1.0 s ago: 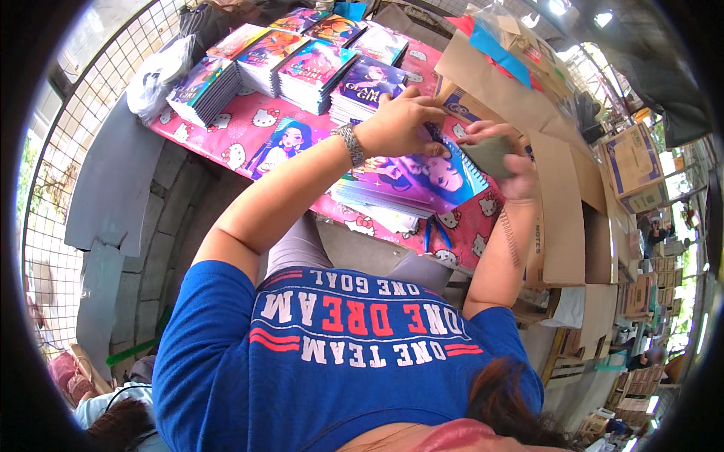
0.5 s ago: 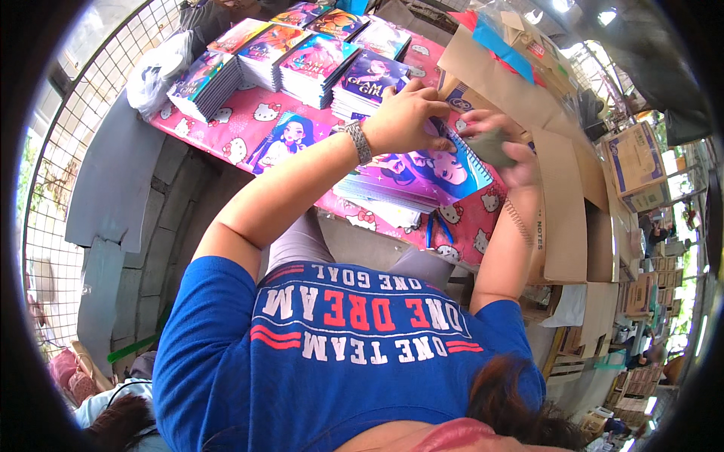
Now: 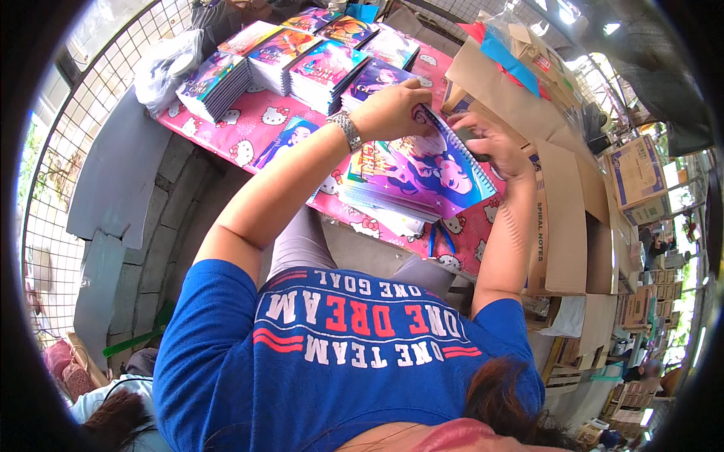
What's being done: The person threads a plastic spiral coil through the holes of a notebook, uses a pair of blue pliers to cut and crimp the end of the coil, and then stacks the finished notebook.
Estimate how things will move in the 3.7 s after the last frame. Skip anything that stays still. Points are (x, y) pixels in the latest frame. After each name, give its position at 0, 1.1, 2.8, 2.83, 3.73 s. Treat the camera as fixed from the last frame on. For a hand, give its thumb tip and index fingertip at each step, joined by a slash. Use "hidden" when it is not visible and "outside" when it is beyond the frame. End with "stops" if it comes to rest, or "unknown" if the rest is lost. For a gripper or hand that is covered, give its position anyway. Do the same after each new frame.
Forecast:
purple illustrated notebook: (424, 167) (433, 175) (431, 148) (431, 147) (439, 141)
plastic spiral coil: (486, 183) (475, 168) (435, 118) (430, 117) (460, 113)
gray-green rounded pad: (471, 139) (457, 129) (453, 196) stops
left hand: (428, 133)/(425, 106) (430, 144)/(429, 122) (417, 127)/(407, 115) (417, 127)/(407, 114) (420, 113)/(407, 113)
right hand: (483, 138)/(461, 122) (487, 126)/(451, 110) (434, 121)/(437, 115) (434, 121)/(437, 117) (425, 247)/(448, 227)

